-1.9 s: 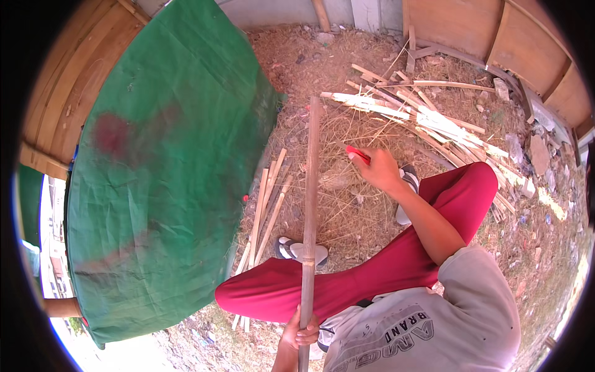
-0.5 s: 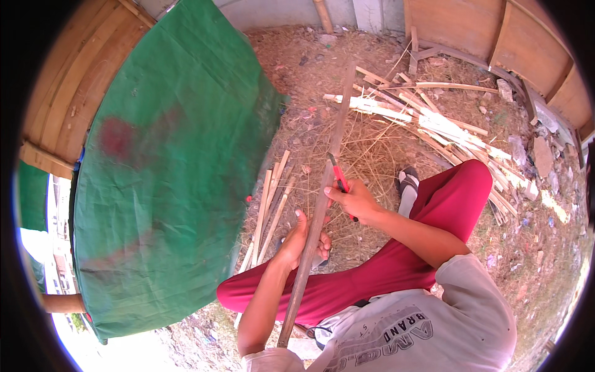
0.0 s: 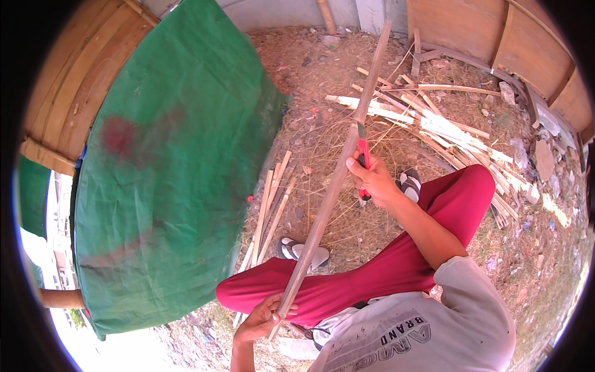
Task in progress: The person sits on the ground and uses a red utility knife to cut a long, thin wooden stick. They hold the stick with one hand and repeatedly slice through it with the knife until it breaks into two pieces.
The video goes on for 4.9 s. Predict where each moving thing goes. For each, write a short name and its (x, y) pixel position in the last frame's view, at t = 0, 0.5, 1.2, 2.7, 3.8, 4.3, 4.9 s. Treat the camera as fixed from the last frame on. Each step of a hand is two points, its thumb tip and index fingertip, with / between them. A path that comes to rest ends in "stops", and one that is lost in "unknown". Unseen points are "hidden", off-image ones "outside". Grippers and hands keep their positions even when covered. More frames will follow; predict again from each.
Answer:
long thin bamboo stick: (338, 177) (342, 174) (333, 145) (314, 145) (330, 192) (328, 207) (351, 213)
red utility knife: (363, 160) (372, 146) (336, 187) (330, 218) (343, 177) (347, 169) (382, 141)
left hand: (279, 312)/(290, 296) (305, 296)/(305, 306) (321, 247)/(306, 239) (332, 233)/(324, 244) (316, 312)/(311, 315) (306, 339)/(301, 343) (297, 353)/(296, 353)
right hand: (347, 158)/(351, 167) (357, 140)/(356, 144) (322, 198)/(325, 201) (329, 225)/(332, 214) (339, 181)/(347, 174) (343, 173)/(352, 171) (379, 143)/(392, 148)

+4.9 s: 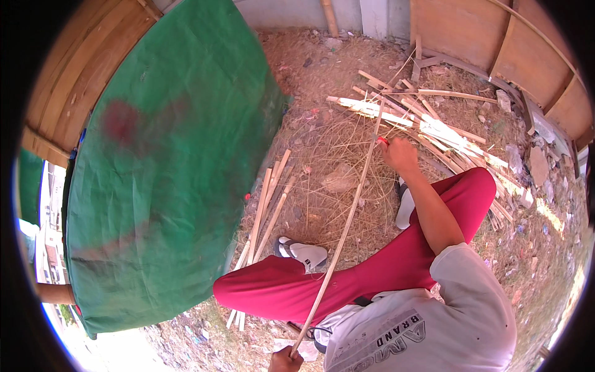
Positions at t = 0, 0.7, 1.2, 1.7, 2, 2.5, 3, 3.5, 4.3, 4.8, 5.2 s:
long thin bamboo stick: (352, 212) (323, 162) (331, 152) (312, 148) (309, 144) (309, 147) (309, 151) (308, 152) (317, 146) (315, 149) (312, 150)
red utility knife: (384, 141) (350, 174) (345, 163) (329, 218) (324, 223) (323, 226) (323, 224) stops
left hand: (297, 353)/(296, 354) (321, 282)/(305, 282) (332, 251)/(326, 261) (337, 247)/(323, 249) (332, 242)/(323, 246) (331, 250)/(324, 251) (330, 253)/(325, 253) stops
right hand: (381, 143)/(393, 149) (333, 182)/(335, 183) (328, 175)/(331, 169) (332, 222)/(337, 216) (327, 229)/(331, 220) (325, 233)/(330, 222) (324, 230)/(330, 220) (324, 230)/(329, 221) (330, 233)/(334, 222) (328, 230)/(332, 220) (326, 228)/(331, 218)

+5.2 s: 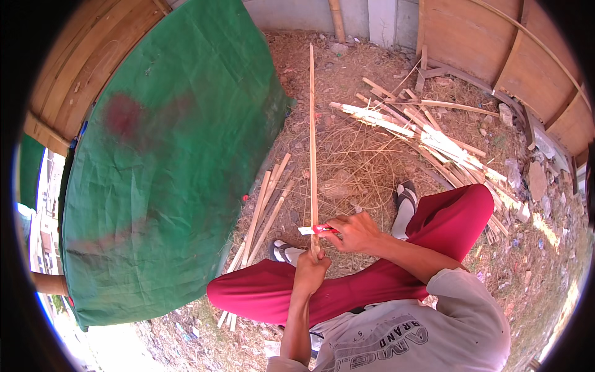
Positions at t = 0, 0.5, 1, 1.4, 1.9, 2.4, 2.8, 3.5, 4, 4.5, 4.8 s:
long thin bamboo stick: (313, 156) (337, 178) (345, 192) (330, 196) (296, 150) (311, 147) (311, 153) (335, 182) (347, 202) (342, 217) (338, 235)
red utility knife: (322, 229) (346, 177) (367, 152) (390, 144) (321, 233) (320, 231) (321, 229) (347, 176) (373, 150) (374, 151) (385, 151)
left hand: (326, 259)/(322, 261) (337, 289)/(329, 291) (313, 328)/(307, 328) (287, 328)/(284, 328) (312, 252)/(308, 254) (319, 253)/(315, 253) (323, 255)/(317, 255) (327, 292)/(322, 294) (304, 335)/(298, 335) (284, 355)/(285, 353) outside
right hand: (323, 235)/(329, 225) (345, 181)/(351, 177) (364, 153)/(370, 155) (389, 143)/(394, 152) (321, 239)/(323, 231) (321, 237)/(327, 228) (322, 237)/(329, 226) (344, 180)/(353, 179) (370, 151)/(377, 157) (372, 152)/(381, 159) (382, 149)/(390, 157)

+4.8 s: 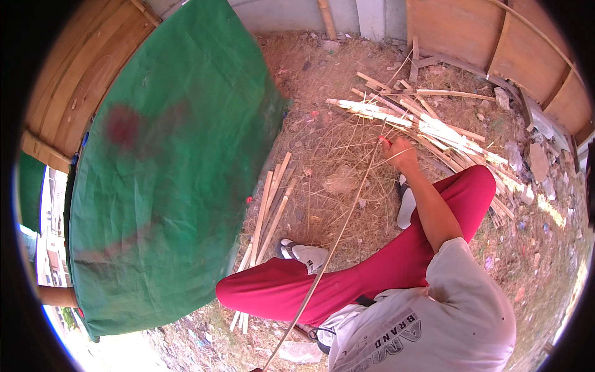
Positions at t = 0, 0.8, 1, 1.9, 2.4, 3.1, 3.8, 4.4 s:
long thin bamboo stick: (344, 228) (269, 215) (290, 206) (331, 170) (331, 175) (332, 169) (329, 170) (327, 173)
red utility knife: (384, 141) (363, 195) (367, 159) (354, 162) stops
left hand: outside (272, 371)/(270, 370) (286, 365)/(281, 358) (305, 327)/(297, 323) (311, 323)/(308, 315) (300, 306)/(291, 301) (318, 313)/(313, 326) (315, 314)/(311, 325)
right hand: (381, 140)/(390, 148) (352, 198)/(358, 207) (351, 154)/(348, 161) (341, 153)/(337, 164) (336, 164)/(339, 171) (338, 162)/(337, 164) stops

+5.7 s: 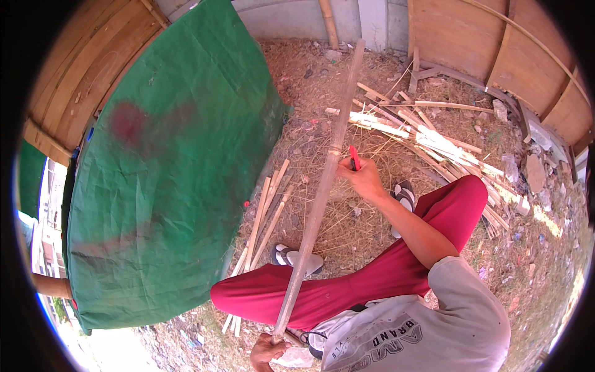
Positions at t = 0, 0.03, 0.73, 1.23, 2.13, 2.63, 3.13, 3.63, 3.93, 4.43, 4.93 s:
long thin bamboo stick: (322, 193) (323, 193) (315, 201) (298, 183) (375, 92) (303, 198) (307, 214) (311, 221) (320, 228) (327, 236) (322, 246)
red utility knife: (354, 160) (353, 160) (338, 175) (335, 172) (361, 147) (320, 213) (316, 224) (319, 219) (333, 195) (352, 168) (355, 160)
left hand: (290, 343)/(285, 346) (290, 343)/(285, 346) (266, 346)/(261, 349) (157, 316)/(130, 329) (306, 196)/(301, 193) (300, 263)/(297, 270) (307, 273)/(305, 280) (310, 286)/(308, 293) (313, 296)/(310, 302) (304, 334)/(303, 336) (284, 352)/(285, 354)
right hand: (336, 166)/(336, 168) (337, 165)/(336, 166) (345, 179)/(334, 161) (331, 180)/(329, 164) (341, 147)/(343, 146) (323, 219)/(329, 211) (317, 230)/(323, 221) (320, 225)/(325, 215) (330, 199)/(335, 195) (350, 173)/(357, 172) (359, 161)/(369, 164)

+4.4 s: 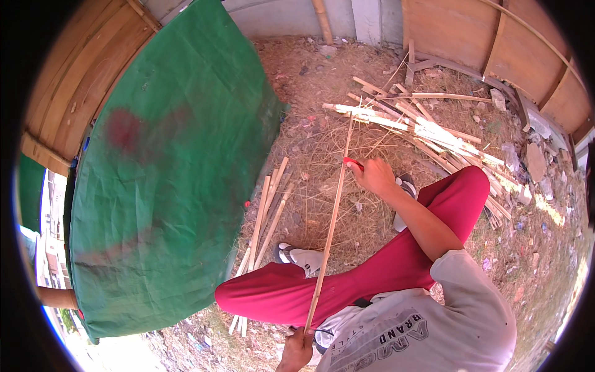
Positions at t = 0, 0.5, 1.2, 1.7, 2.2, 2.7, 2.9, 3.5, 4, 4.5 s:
long thin bamboo stick: (330, 232) (325, 242) (317, 208) (313, 206) (322, 219) (322, 228) (315, 211) (313, 214) (317, 221) (320, 228)
red utility knife: (352, 163) (356, 155) (321, 219) (319, 229) (333, 196) (330, 201) (323, 227) (318, 225) (323, 213) (328, 191)
left hand: (310, 331)/(309, 334) (291, 350)/(292, 352) (310, 287)/(309, 293) (312, 282)/(310, 288) (317, 295)/(314, 302) (314, 308)/(314, 313) (315, 295)/(315, 302) (317, 294)/(318, 305) (319, 303)/(324, 316) (318, 319)/(319, 328)
right hand: (351, 168)/(358, 167) (359, 156)/(370, 158) (322, 225)/(326, 217) (322, 235)/(326, 227) (332, 201)/(340, 198) (327, 203)/(331, 203) (324, 232)/(328, 224) (321, 231)/(326, 220) (325, 218)/(329, 210) (329, 195)/(337, 190)

